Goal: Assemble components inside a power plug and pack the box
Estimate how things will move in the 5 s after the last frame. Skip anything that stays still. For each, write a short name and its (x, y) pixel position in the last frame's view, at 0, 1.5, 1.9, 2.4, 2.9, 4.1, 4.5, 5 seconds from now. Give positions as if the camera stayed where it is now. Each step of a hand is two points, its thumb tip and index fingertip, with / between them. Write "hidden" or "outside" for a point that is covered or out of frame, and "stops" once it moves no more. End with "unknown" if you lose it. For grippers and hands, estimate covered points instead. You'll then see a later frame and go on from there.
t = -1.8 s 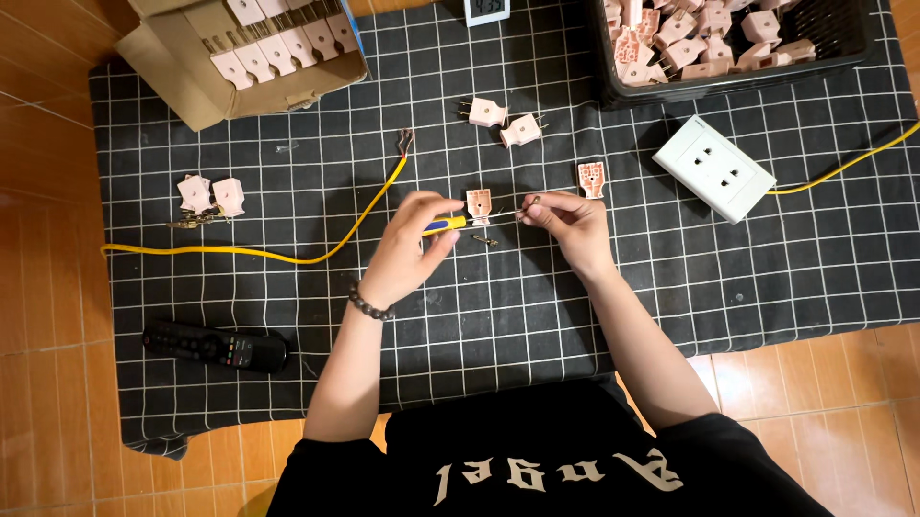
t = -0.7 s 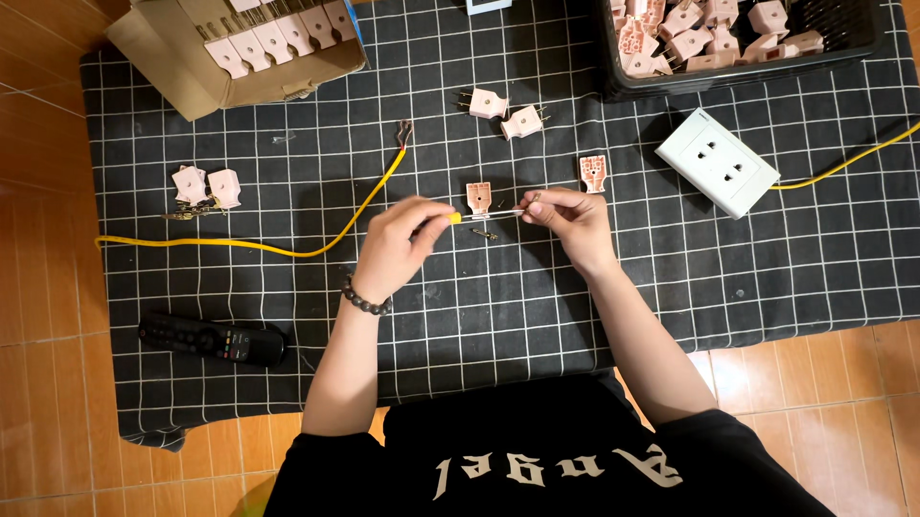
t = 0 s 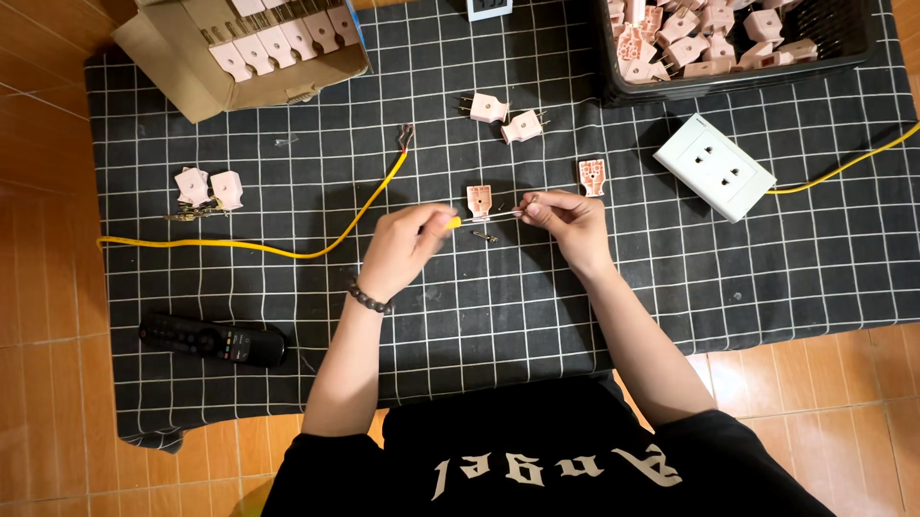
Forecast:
yellow and blue screwdriver: (456, 223) (426, 187) (440, 212) stops
brass plug pin: (526, 208) (545, 188) (551, 183) (547, 186) (529, 200) (511, 222) (508, 226) (508, 228)
brass plug pin: (486, 236) (486, 236) (486, 236) (486, 236) hidden (505, 232) stops
left hand: (445, 214)/(455, 211) (417, 195)/(414, 181) (399, 189)/(395, 182) (474, 222)/(482, 218) (505, 236)/(508, 236) (499, 233)/(502, 232) (497, 236)/(499, 232) (497, 239)/(501, 240)
right hand: (526, 207)/(526, 196) (541, 191)/(542, 179) (547, 186)/(545, 175) (549, 185)/(545, 177) (533, 200)/(529, 189) (513, 225)/(510, 218) (507, 232)/(506, 223) (504, 233)/(503, 225)

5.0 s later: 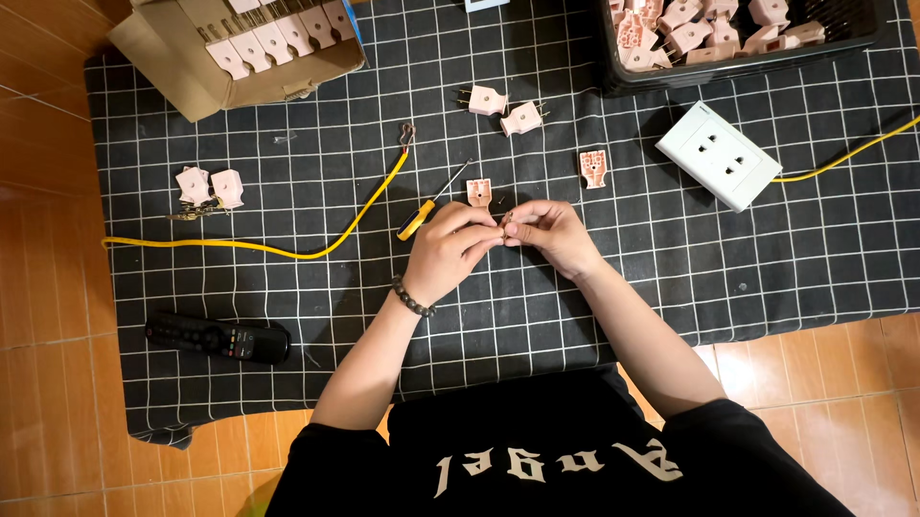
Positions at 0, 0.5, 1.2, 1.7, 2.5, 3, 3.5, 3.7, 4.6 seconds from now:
yellow and blue screwdriver: (428, 204) (428, 204) (428, 202) (458, 207) (451, 214) (445, 216) (446, 217) (447, 211) (433, 214)
brass plug pin: (503, 230) (505, 230) (544, 188) (538, 194) (531, 202) (520, 206) (519, 207) (518, 209) (546, 181)
left hand: (496, 232)/(500, 233) (501, 232)/(508, 225) (421, 214)/(419, 181) (453, 217)/(456, 201) (447, 218)/(453, 208) (440, 211)/(443, 203) (440, 209)/(444, 191) (443, 212)/(449, 191) (385, 186)/(389, 172)
right hand: (504, 226)/(503, 218) (506, 223)/(504, 218) (548, 188)/(543, 182) (540, 192)/(540, 186) (528, 203)/(532, 195) (516, 210)/(521, 201) (517, 209)/(522, 203) (517, 209)/(522, 203) (548, 182)/(550, 178)

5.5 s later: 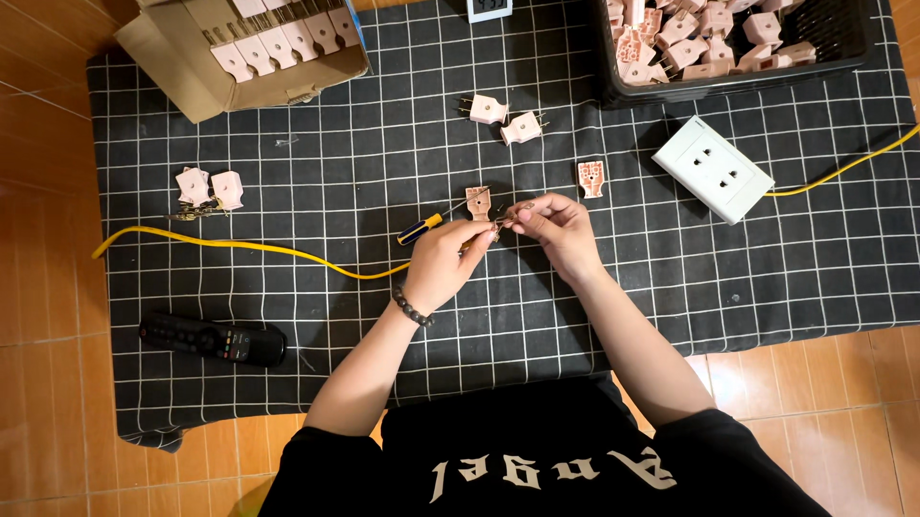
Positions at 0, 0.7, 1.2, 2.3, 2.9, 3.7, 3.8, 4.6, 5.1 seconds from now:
short yellow cable with stripped ends: (299, 254) (294, 266) (291, 270) (294, 275) (296, 262) stops
brass plug pin: (513, 217) (503, 228) (494, 236) (494, 241) (511, 224) stops
left hand: (491, 235)/(496, 228) (491, 229)/(494, 223) (475, 230)/(488, 226) (485, 233)/(489, 235) (424, 226)/(432, 201) (426, 226)/(430, 223) (430, 227)/(433, 222) (430, 225)/(437, 211) (425, 221)/(433, 190)
right hand: (519, 211)/(520, 209) (499, 238)/(505, 226) (496, 243)/(502, 234) (490, 246)/(495, 242) (509, 225)/(513, 220) (507, 224)/(513, 218) (506, 226)/(512, 219) (503, 231)/(510, 225) (503, 231)/(510, 227)

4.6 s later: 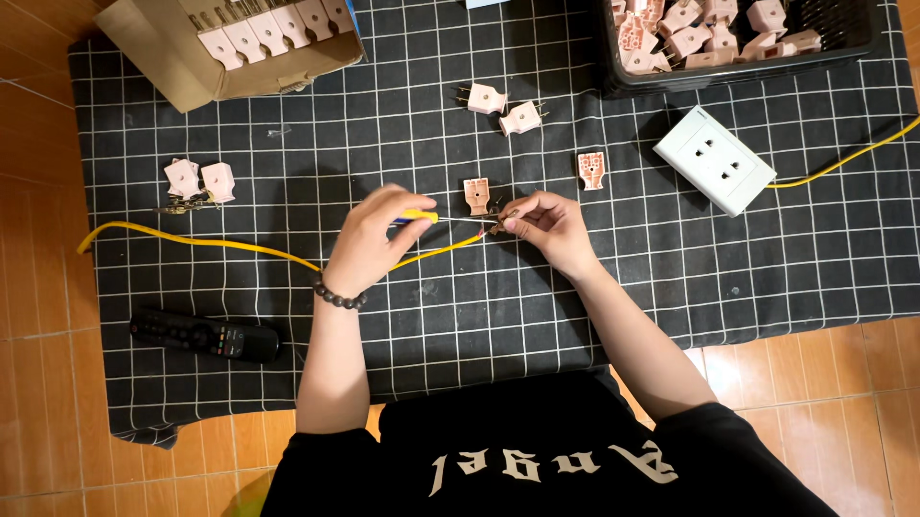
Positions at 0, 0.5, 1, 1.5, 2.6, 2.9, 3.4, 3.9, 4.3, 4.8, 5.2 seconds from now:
yellow and blue screwdriver: (433, 217) (433, 220) (434, 224) (417, 188) (395, 186) (395, 186) (395, 186) (395, 186) (395, 186) (395, 186) (415, 182)
short yellow cable with stripped ends: (290, 256) (291, 258) (290, 258) (288, 244) (293, 242) (291, 242) (297, 241) (297, 238) (301, 244) (300, 256) (300, 256)
brass plug pin: (496, 231) (496, 231) (496, 231) (496, 231) (496, 231) (496, 231) (495, 221) (498, 221) (528, 199) (564, 172) (549, 186)
brass plug pin: (507, 215) (507, 216) (507, 216) (514, 204) (498, 150) (497, 152) (510, 189) (519, 202) (515, 195) (522, 213) (522, 213)
left hand: (427, 218)/(435, 204) (422, 214)/(430, 182) (421, 214)/(429, 188) (409, 191)/(408, 173) (456, 205)/(457, 197) (454, 205)/(456, 198) (481, 230)/(476, 218) (486, 232)/(486, 225) (491, 234)/(488, 218) (431, 206)/(445, 194) (395, 187)/(407, 174)
right hand: (501, 224)/(509, 218) (502, 224)/(509, 220) (503, 223)/(511, 220) (509, 208)/(516, 203) (500, 217)/(493, 201) (501, 226)/(493, 212) (497, 224)/(495, 218) (500, 222)/(493, 224) (504, 220)/(504, 216) (582, 167)/(579, 155) (557, 178)/(552, 168)

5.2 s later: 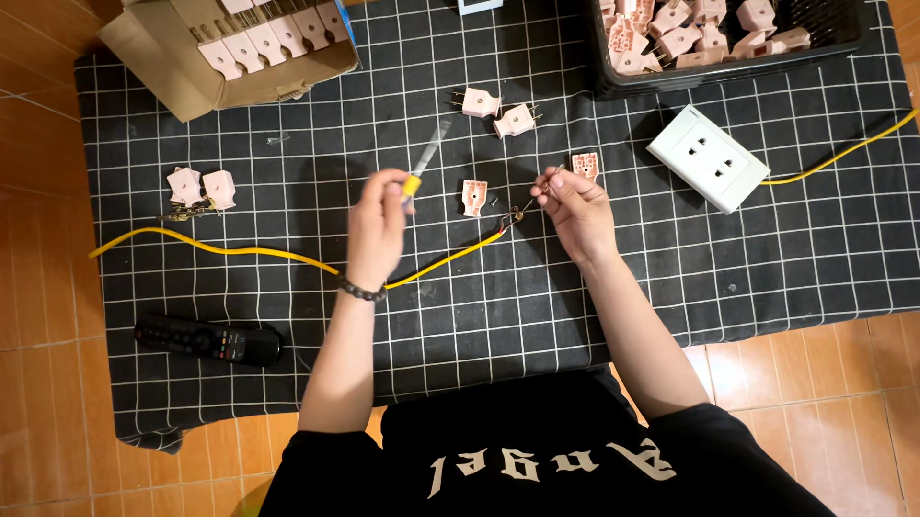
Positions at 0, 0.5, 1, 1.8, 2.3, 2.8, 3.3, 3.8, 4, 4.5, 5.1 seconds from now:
yellow and blue screwdriver: (413, 182) (455, 214) (454, 215) (455, 217) (478, 243) (453, 217) (451, 220) (445, 219) (444, 222) (444, 226) (394, 187)
brass plug pin: (546, 185) (528, 203) (527, 205) (527, 204) (499, 218) (527, 201) (528, 200) (520, 206) (517, 207) (517, 206) (536, 183)
left hand: (393, 188)/(405, 175) (450, 217)/(452, 206) (448, 223)/(449, 211) (452, 226)/(459, 205) (473, 232)/(474, 235) (451, 223)/(455, 209) (448, 224)/(452, 213) (439, 222)/(445, 209) (437, 214)/(444, 211) (435, 219)/(440, 224) (392, 189)/(387, 179)
right hand: (555, 177)/(549, 168) (537, 194)/(529, 184) (534, 196)/(530, 186) (528, 200)/(527, 192) (497, 223)/(498, 214) (532, 194)/(528, 186) (530, 197)/(527, 188) (517, 207)/(515, 200) (515, 208)/(513, 201) (517, 205)/(515, 199) (539, 181)/(537, 175)

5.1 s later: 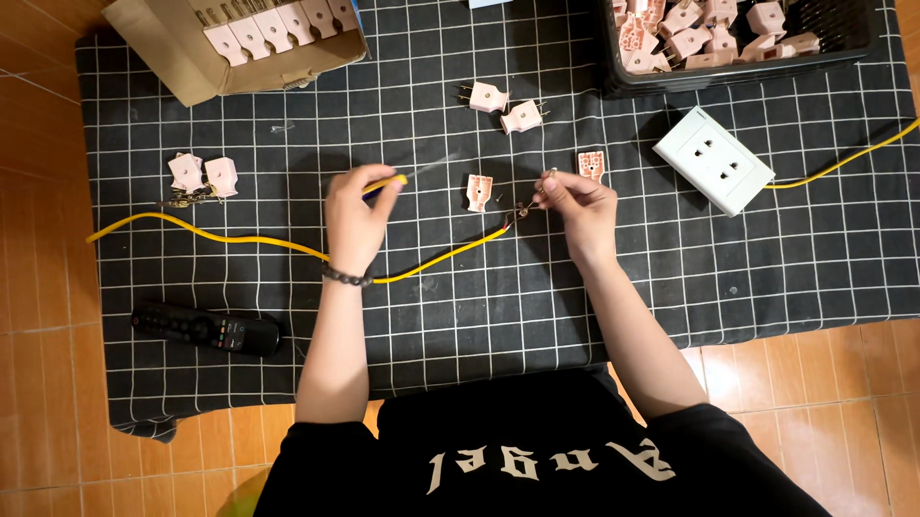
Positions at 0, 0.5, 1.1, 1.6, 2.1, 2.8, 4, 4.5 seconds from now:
brass plug pin: (543, 181) (550, 177) (531, 191) (526, 197) (524, 200) (524, 202) (503, 230) (508, 226)
brass plug pin: (525, 208) (529, 207) (529, 218) (528, 223) (528, 230) (527, 231) (510, 242) (513, 240)
left hand: (399, 181)/(394, 172) (509, 243)/(506, 230) (503, 237)/(518, 226) (498, 233)/(517, 220) (495, 231)/(511, 221) (491, 230)/(508, 223) (492, 222)/(491, 224) (499, 228)/(499, 235)
right hand: (546, 179)/(544, 173) (555, 173)/(552, 165) (531, 188)/(530, 181) (526, 198)/(522, 191) (530, 196)/(521, 196) (528, 201)/(519, 196) (502, 239)/(505, 225) (506, 231)/(509, 219)

